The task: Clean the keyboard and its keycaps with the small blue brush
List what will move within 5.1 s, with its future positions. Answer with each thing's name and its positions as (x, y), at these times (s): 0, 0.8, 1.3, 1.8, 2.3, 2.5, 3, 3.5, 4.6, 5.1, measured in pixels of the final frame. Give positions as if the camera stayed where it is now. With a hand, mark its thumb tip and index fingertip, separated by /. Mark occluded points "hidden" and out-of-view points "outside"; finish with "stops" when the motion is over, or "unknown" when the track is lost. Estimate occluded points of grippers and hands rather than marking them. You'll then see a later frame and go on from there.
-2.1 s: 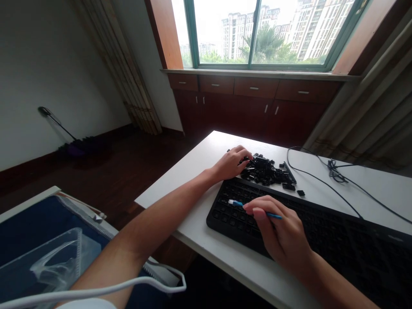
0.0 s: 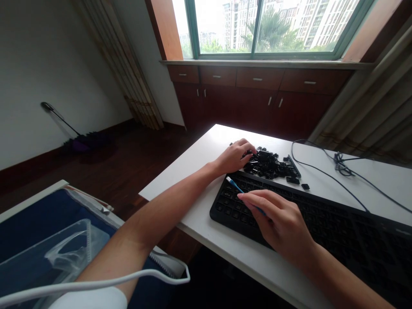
small blue brush: (245, 194) (250, 202) (258, 210) (257, 200) (258, 181) (251, 183) (248, 191) (253, 196) (258, 180) (256, 180)
right hand: (253, 209)/(240, 199) (260, 198)/(250, 199) (266, 201)/(257, 210) (268, 199)/(256, 200) (262, 196)/(252, 178) (259, 196)/(248, 179) (257, 197)/(248, 190) (262, 194)/(252, 194) (264, 190)/(254, 177) (262, 192)/(251, 180)

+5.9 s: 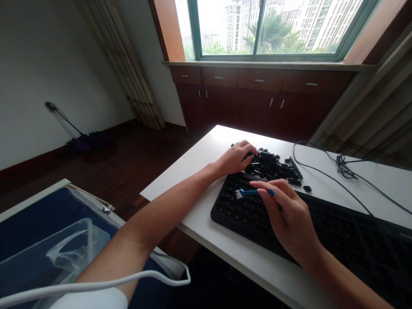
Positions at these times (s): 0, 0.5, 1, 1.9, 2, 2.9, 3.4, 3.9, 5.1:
left hand: (253, 157)/(258, 155) (253, 157)/(258, 155) (253, 157)/(258, 154) (252, 156)/(258, 154) (252, 156)/(258, 154) (251, 157)/(258, 154) (252, 157)/(258, 154) (252, 157)/(257, 153) (234, 146)/(235, 142)
right hand: (263, 195)/(253, 183) (262, 198)/(253, 192) (259, 197)/(250, 185) (259, 200)/(248, 189) (260, 200)/(248, 187) (261, 197)/(251, 188) (262, 197)/(253, 192) (260, 198)/(251, 192) (265, 203)/(256, 200)

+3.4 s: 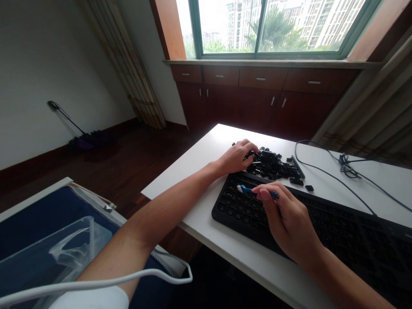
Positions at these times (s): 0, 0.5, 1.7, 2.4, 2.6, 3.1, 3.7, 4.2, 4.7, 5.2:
small blue brush: (255, 191) (254, 192) (258, 196) (257, 199) (261, 201) (261, 203) (255, 197) (258, 192) (264, 185) (262, 186)
black keycap: hidden hidden (231, 142) (233, 145) (234, 144) (232, 146) (234, 147) (239, 140) (244, 137) (242, 135)
left hand: (253, 156)/(259, 153) (253, 156)/(258, 152) (235, 145)/(236, 141) (237, 149)/(238, 143) (237, 150)/(239, 143) (233, 149)/(238, 145) (236, 150)/(240, 147) (241, 142)/(244, 140) (245, 141)/(246, 135) (244, 139)/(245, 133)
right hand: (264, 196)/(254, 191) (262, 197)/(252, 191) (266, 202)/(257, 199) (266, 204)/(258, 203) (271, 206)/(264, 207) (269, 208)/(263, 209) (265, 201)/(257, 200) (267, 197)/(259, 195) (270, 192)/(264, 188) (269, 194)/(263, 190)

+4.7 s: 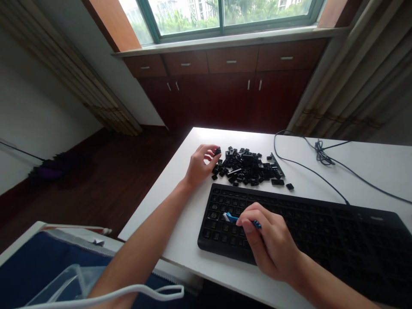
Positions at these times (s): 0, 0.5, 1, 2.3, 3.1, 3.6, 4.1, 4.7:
small blue brush: (240, 221) (238, 225) (230, 213) (227, 178) (226, 171) (221, 173) (234, 169) (214, 168)
left hand: (220, 155)/(219, 148) (218, 154)/(219, 146) (217, 151)/(217, 144) (222, 163)/(226, 155) (222, 160)/(225, 152) stops
right hand: (247, 227)/(240, 227) (246, 232)/(238, 233) (244, 223)/(231, 218) (224, 173)/(232, 183) (225, 172)/(227, 181) (220, 171)/(224, 180) (232, 169)/(240, 180) (216, 163)/(221, 174)

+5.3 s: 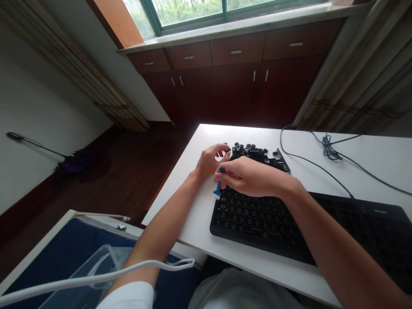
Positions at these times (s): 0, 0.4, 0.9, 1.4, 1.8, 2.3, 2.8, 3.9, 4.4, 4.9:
small blue brush: (220, 184) (216, 192) (225, 197) (224, 188) (230, 185) (236, 192) (238, 194) (231, 185) stops
right hand: (220, 174)/(223, 185) (215, 180)/(219, 189) (224, 186)/(229, 194) (223, 181)/(230, 188) (227, 182)/(237, 189) (235, 184)/(250, 193) (240, 186)/(256, 196) (230, 178)/(246, 187) (233, 180)/(249, 189) (232, 181)/(249, 190)

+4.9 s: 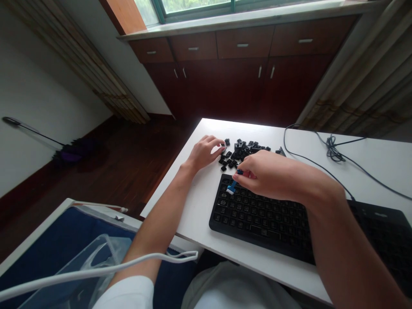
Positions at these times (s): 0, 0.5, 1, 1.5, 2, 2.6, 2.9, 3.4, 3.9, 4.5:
small blue brush: (234, 183) (235, 186) (234, 189) (235, 181) (236, 182) (241, 182) (241, 182) (242, 180) (245, 179) (245, 177)
black keycap: hidden hidden hidden hidden hidden hidden hidden hidden (228, 150) (221, 132)
left hand: (224, 149)/(225, 145) (224, 150)/(228, 149) (225, 151)/(227, 150) (225, 151)/(227, 150) (222, 153)/(228, 149) (225, 152)/(227, 150) (226, 152)/(227, 150) (226, 153)/(227, 150) (228, 153)/(229, 151) (220, 134)/(220, 131)
right hand: (236, 176)/(254, 186) (235, 180)/(250, 190) (236, 182)/(249, 191) (236, 175)/(251, 183) (239, 177)/(254, 184) (244, 176)/(258, 186) (243, 175)/(254, 183) (244, 174)/(256, 183) (249, 173)/(258, 181) (247, 173)/(262, 184)

